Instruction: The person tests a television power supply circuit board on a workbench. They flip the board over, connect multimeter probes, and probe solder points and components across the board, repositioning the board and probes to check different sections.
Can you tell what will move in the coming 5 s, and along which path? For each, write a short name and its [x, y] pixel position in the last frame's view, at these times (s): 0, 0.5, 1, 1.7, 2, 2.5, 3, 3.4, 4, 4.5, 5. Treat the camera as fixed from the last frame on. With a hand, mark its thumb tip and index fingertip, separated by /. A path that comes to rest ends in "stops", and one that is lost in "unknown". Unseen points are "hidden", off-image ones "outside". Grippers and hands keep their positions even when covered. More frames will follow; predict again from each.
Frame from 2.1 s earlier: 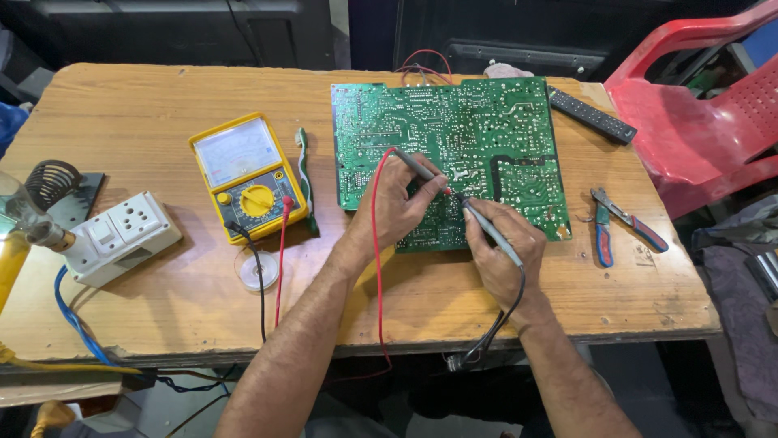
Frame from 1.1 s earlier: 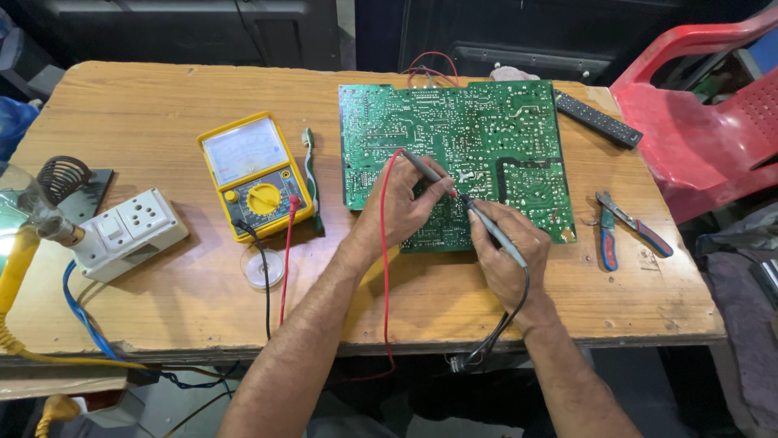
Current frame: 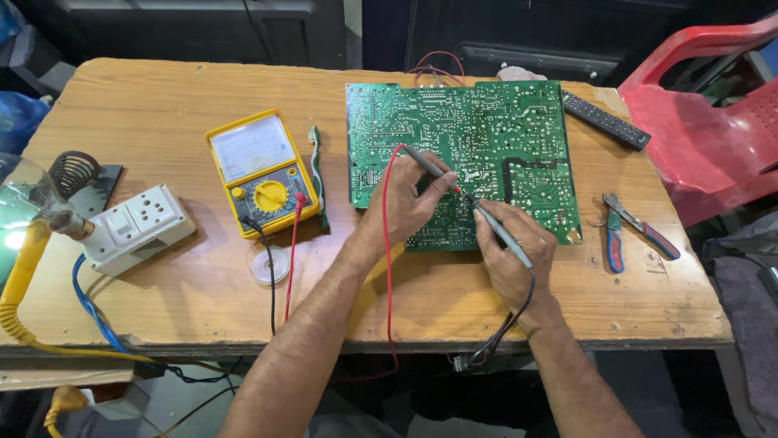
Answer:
green circuit board: [461, 163] [461, 163] [461, 163] [475, 169] [477, 166] [477, 152] [469, 142] [456, 141] [454, 132] [456, 123] [454, 140]
grey probe with red lead: [432, 168] [434, 168] [432, 169] [359, 144] [358, 141] [362, 142] [359, 141] [355, 150] [347, 133] [330, 133] [346, 140]
grey probe with black lead: [501, 231] [503, 234] [504, 235] [618, 196] [617, 196] [613, 166] [607, 148] [595, 139] [591, 117] [597, 99] [570, 290]
left hand: [454, 177]/[449, 179] [457, 177]/[452, 180] [457, 176]/[452, 182] [385, 135]/[384, 133] [382, 132]/[379, 131] [385, 132]/[383, 129] [381, 131]/[379, 126] [378, 140]/[377, 134] [367, 121]/[368, 120] [349, 119]/[350, 117] [370, 126]/[369, 124]
right hand: [479, 214]/[483, 201] [480, 214]/[483, 201] [481, 214]/[485, 201] [607, 176]/[603, 161] [603, 177]/[598, 162] [601, 149]/[597, 134] [595, 126]/[589, 110] [579, 120]/[573, 105] [572, 101]/[564, 89] [579, 80]/[571, 69] [540, 281]/[526, 258]

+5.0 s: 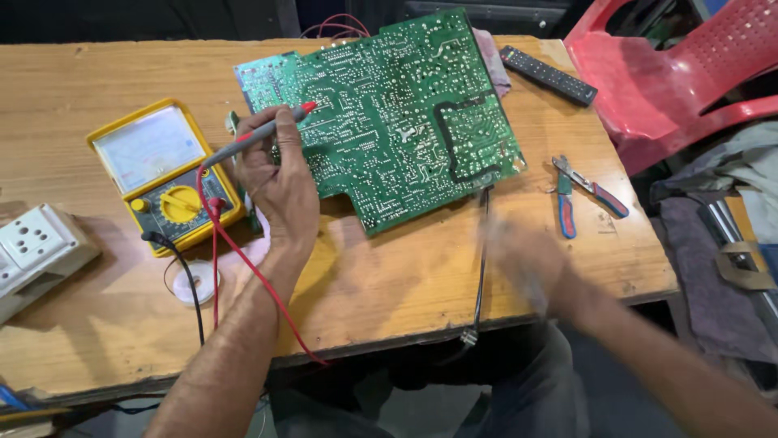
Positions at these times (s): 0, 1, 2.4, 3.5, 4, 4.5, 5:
green circuit board: [384, 122] [398, 112] [419, 113] stops
grey probe with red lead: [259, 134] [270, 116] [372, 108] [394, 131] stops
grey probe with black lead: [520, 270] [547, 155] [495, 121] [497, 142] stops
left hand: [284, 115]/[284, 112] [293, 98]/[294, 99] [396, 96]/[390, 93] [417, 123]/[419, 118] stops
right hand: [491, 263]/[475, 241] [508, 185]/[535, 124] [469, 108]/[464, 95] [467, 134]/[463, 124] stops

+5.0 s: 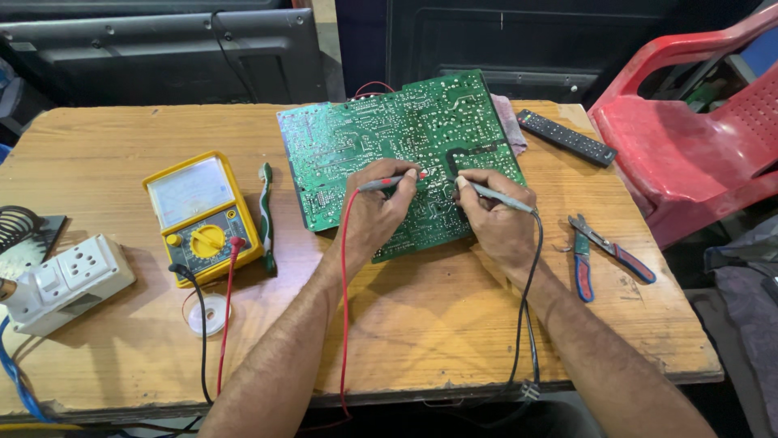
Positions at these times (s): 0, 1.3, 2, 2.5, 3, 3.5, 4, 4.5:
grey probe with red lead: [391, 181] [398, 182] [400, 179] [410, 171] stops
grey probe with black lead: [496, 195] [480, 197] [482, 195] stops

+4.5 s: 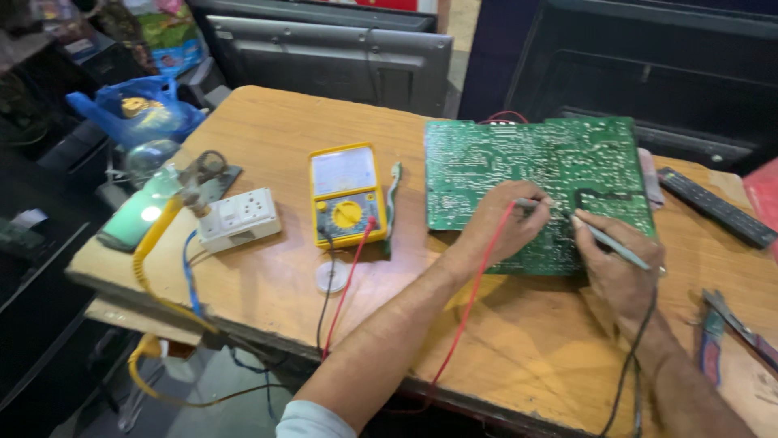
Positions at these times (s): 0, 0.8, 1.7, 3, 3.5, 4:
grey probe with red lead: [535, 203] [520, 194] [528, 197] stops
grey probe with black lead: [609, 242] [583, 258] stops
right hand: [577, 223]/[580, 209] [563, 241]/[569, 224] stops

